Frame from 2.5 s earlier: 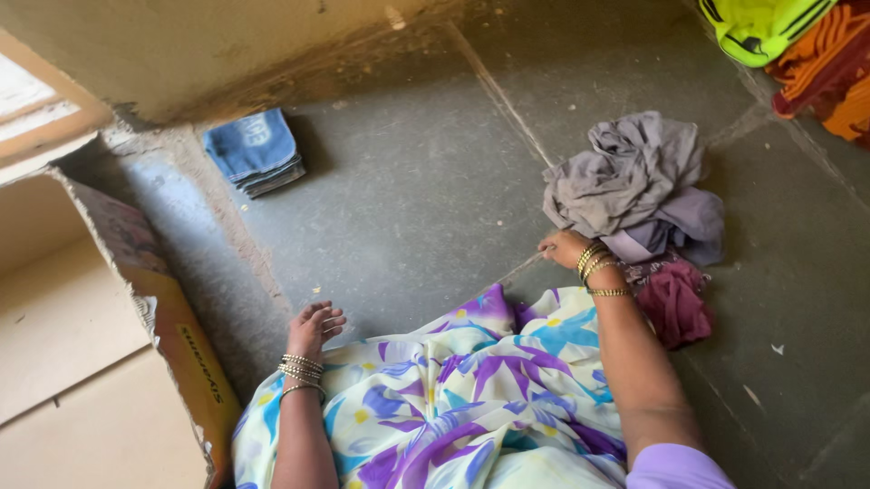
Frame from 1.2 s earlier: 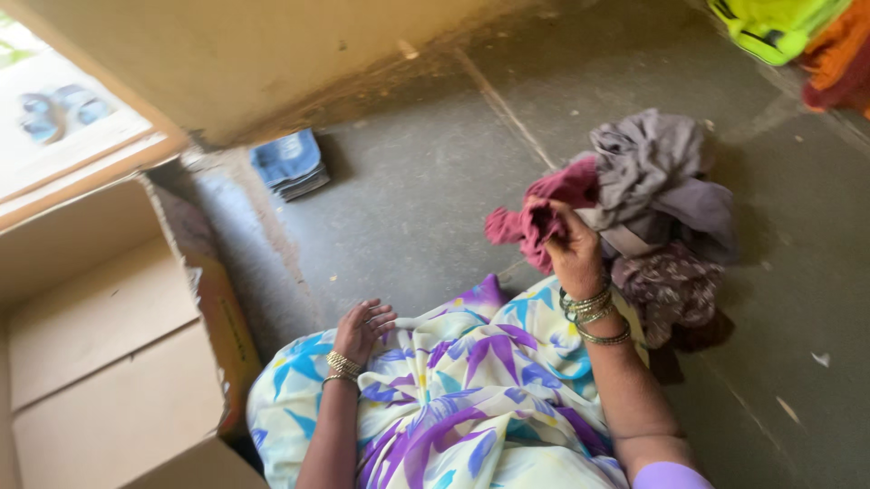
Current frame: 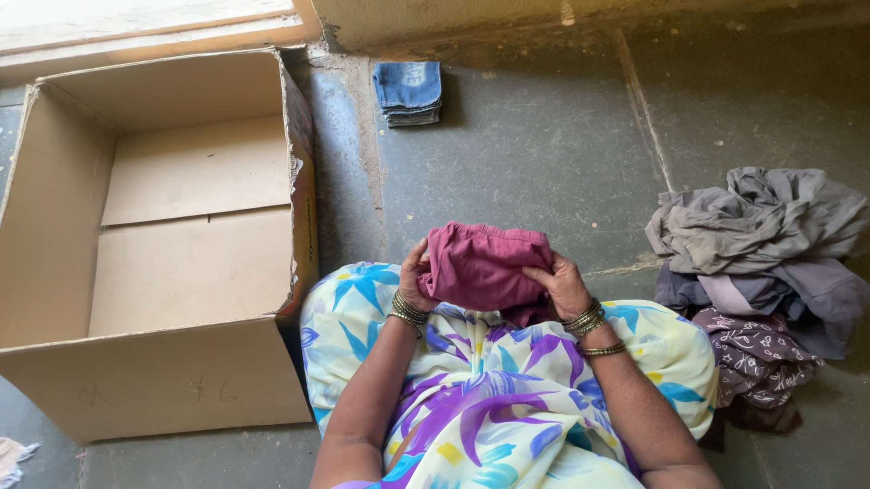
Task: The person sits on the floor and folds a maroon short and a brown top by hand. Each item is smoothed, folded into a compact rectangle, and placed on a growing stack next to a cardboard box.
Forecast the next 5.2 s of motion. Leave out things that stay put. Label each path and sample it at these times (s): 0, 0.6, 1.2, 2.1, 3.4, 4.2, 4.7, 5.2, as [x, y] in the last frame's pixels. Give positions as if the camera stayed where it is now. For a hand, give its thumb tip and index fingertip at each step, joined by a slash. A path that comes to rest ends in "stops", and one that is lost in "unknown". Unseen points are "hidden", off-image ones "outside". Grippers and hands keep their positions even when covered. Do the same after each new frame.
maroon shorts: [487, 268] [495, 268] [497, 238] [503, 243] [490, 236] [482, 232] [483, 244] [476, 278]
left hand: [423, 242]/[452, 244] [459, 265]/[462, 252] [455, 195]/[463, 187] [464, 281]/[479, 266] [431, 214]/[442, 216] [423, 202]/[442, 192] [425, 227]/[434, 198] [463, 295]/[461, 299]
right hand: [522, 270]/[519, 250] [532, 279]/[527, 254] [539, 247]/[547, 229] [549, 220]/[534, 211] [567, 213]/[562, 193] [544, 238]/[545, 190] [552, 240]/[556, 186] [560, 211]/[517, 217]

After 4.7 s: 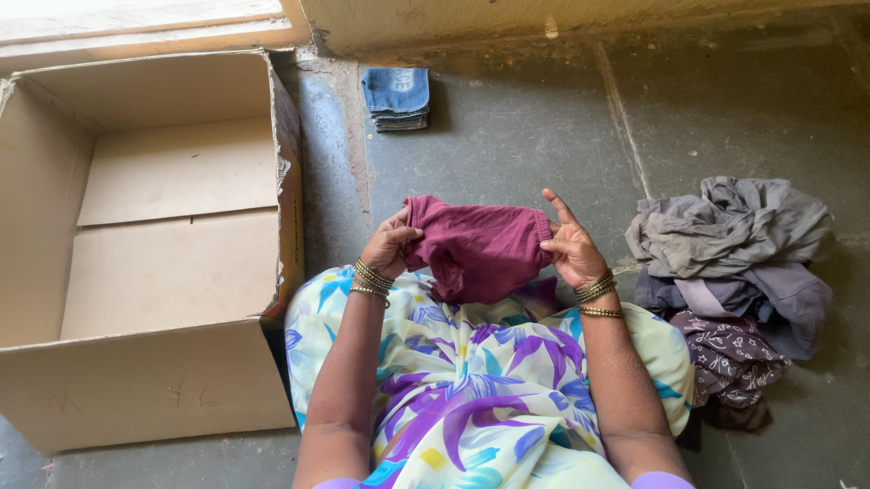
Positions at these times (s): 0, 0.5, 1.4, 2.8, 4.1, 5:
maroon shorts: [478, 249] [470, 280] [475, 263] [480, 258] [486, 230] [494, 159]
left hand: [421, 232]/[430, 204] [457, 299]/[456, 303] [437, 266]/[414, 270] [412, 244]/[427, 245] [435, 204]/[439, 185] [420, 141]/[423, 128]
right hand: [545, 247]/[548, 195] [552, 219]/[510, 224] [571, 219]/[562, 212] [551, 243]/[549, 227] [557, 214]/[563, 209] [558, 163]/[564, 155]

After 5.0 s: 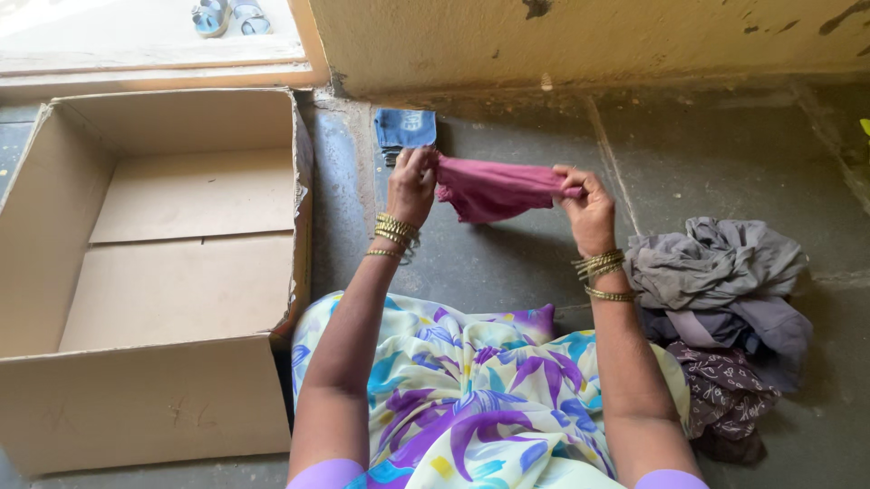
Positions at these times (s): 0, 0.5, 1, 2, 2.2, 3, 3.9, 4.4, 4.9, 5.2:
maroon shorts: [498, 189] [465, 240] [465, 241] [477, 248] [468, 245] [479, 244] [489, 260] [482, 259] [485, 263] [479, 257]
left hand: [428, 168]/[432, 156] [402, 273]/[404, 270] [430, 289]/[436, 258] [449, 281]/[452, 272] [413, 244]/[418, 239] [429, 236]/[424, 216] [455, 279]/[455, 247] [451, 263]/[449, 233] [450, 258]/[434, 234] [465, 263]/[463, 232]
right hand: [556, 195]/[562, 188] [486, 303]/[474, 296] [467, 303]/[466, 291] [525, 246]/[538, 238] [556, 222]/[569, 207] [516, 238]/[519, 232] [468, 286]/[466, 255] [478, 269]/[487, 240] [523, 255]/[534, 232] [468, 277]/[468, 248]

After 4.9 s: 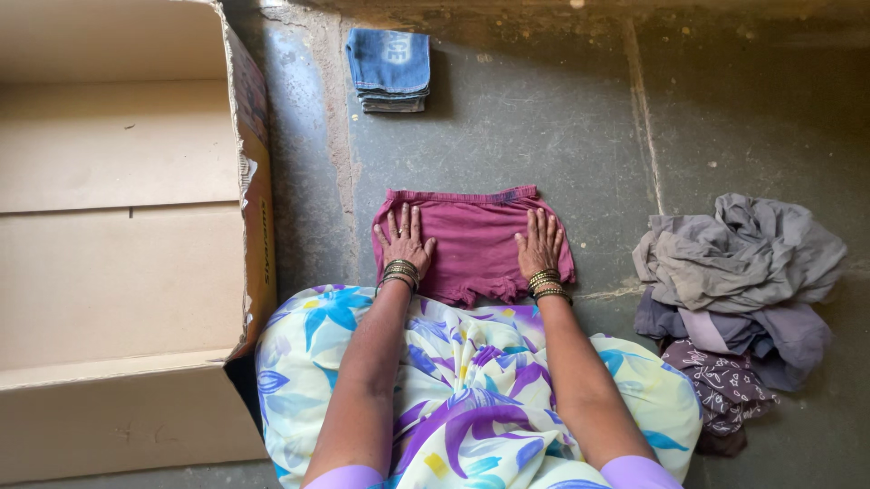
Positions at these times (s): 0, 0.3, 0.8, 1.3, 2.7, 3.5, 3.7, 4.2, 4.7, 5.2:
maroon shorts: [473, 244] [468, 240] [469, 241] [463, 231] [469, 247] [468, 247] [482, 246] [502, 268] [499, 259] [485, 254]
left hand: [433, 240]/[414, 208] [451, 246]/[450, 210] [438, 227]/[416, 196] [431, 227]/[427, 191] [421, 233]/[401, 202] [391, 210]/[378, 198] [406, 223]/[393, 215] [434, 252]/[440, 273] [404, 240]/[450, 246] [418, 236]/[400, 208]
right hand: [517, 235]/[533, 208] [453, 261]/[455, 228] [492, 232]/[508, 207] [478, 224]/[493, 193] [513, 238]/[529, 216] [481, 223]/[482, 207] [510, 222]/[506, 213] [542, 248]/[547, 222] [550, 258]/[552, 224] [573, 241]/[573, 227]

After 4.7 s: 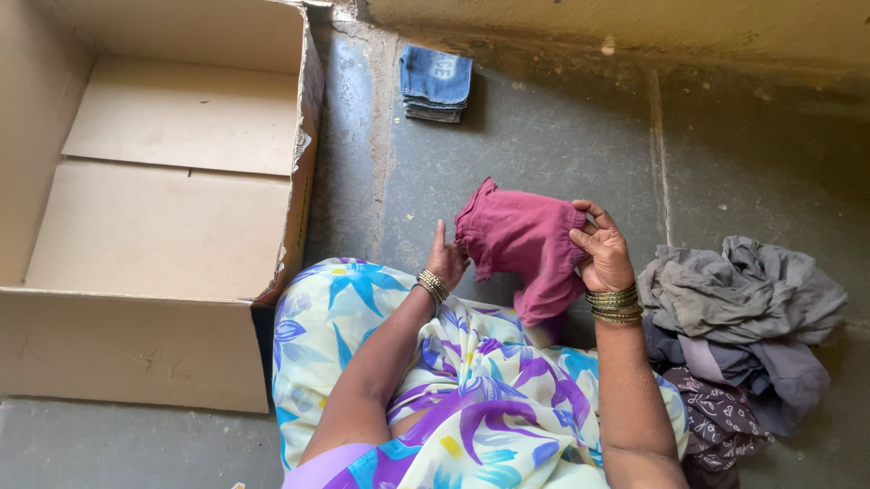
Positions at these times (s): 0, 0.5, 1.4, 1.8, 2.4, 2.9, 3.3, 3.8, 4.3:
maroon shorts: [525, 242] [513, 234] [490, 211] [494, 209] [494, 230] [495, 237] [510, 228] [498, 225] [488, 245]
left hand: [439, 223]/[479, 236] [454, 211]/[441, 188] [443, 238]/[429, 227] [448, 234]/[447, 224] [440, 251]/[446, 240] [458, 253]/[458, 241] [453, 204]/[448, 173] [451, 242]/[452, 238] [433, 257]/[431, 253]
right hand: [574, 231]/[578, 201] [596, 227]/[597, 214] [525, 245]/[530, 239] [539, 240]/[550, 222] [529, 266]/[530, 249] [536, 258]/[535, 253] [580, 221]/[585, 205] [528, 260]/[532, 249] [524, 280]/[527, 275]

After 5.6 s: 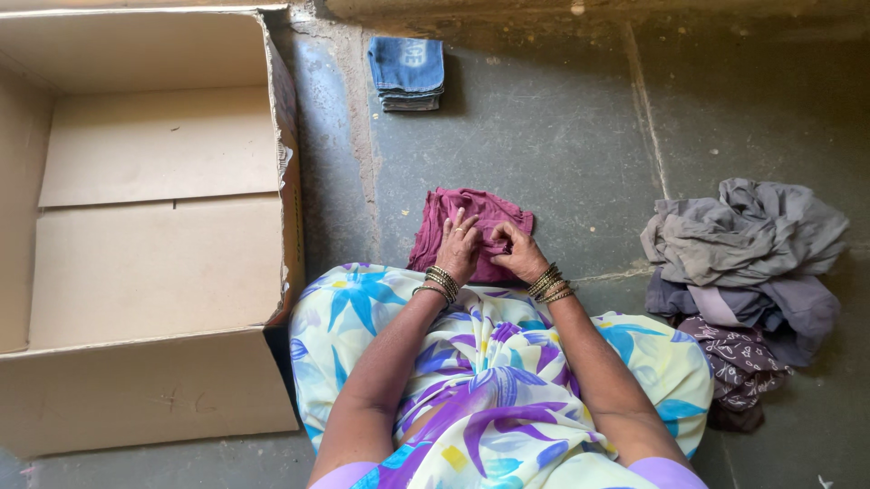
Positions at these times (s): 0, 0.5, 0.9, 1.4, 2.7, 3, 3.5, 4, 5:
left hand: [474, 247]/[479, 233] [477, 242]/[478, 235] [475, 245]/[481, 223] [475, 242]/[482, 232] [484, 256]/[486, 248] [488, 255]/[486, 241] [488, 255]/[486, 243] [484, 251]/[481, 243] [480, 291]/[482, 286]
right hand: [493, 259]/[495, 238] [508, 235]/[508, 249] [508, 239]/[506, 233] [505, 250]/[505, 219] [500, 242]/[496, 245] [507, 244]/[503, 234] [505, 241]/[504, 233] [500, 245]/[503, 232] [510, 245]/[509, 239]

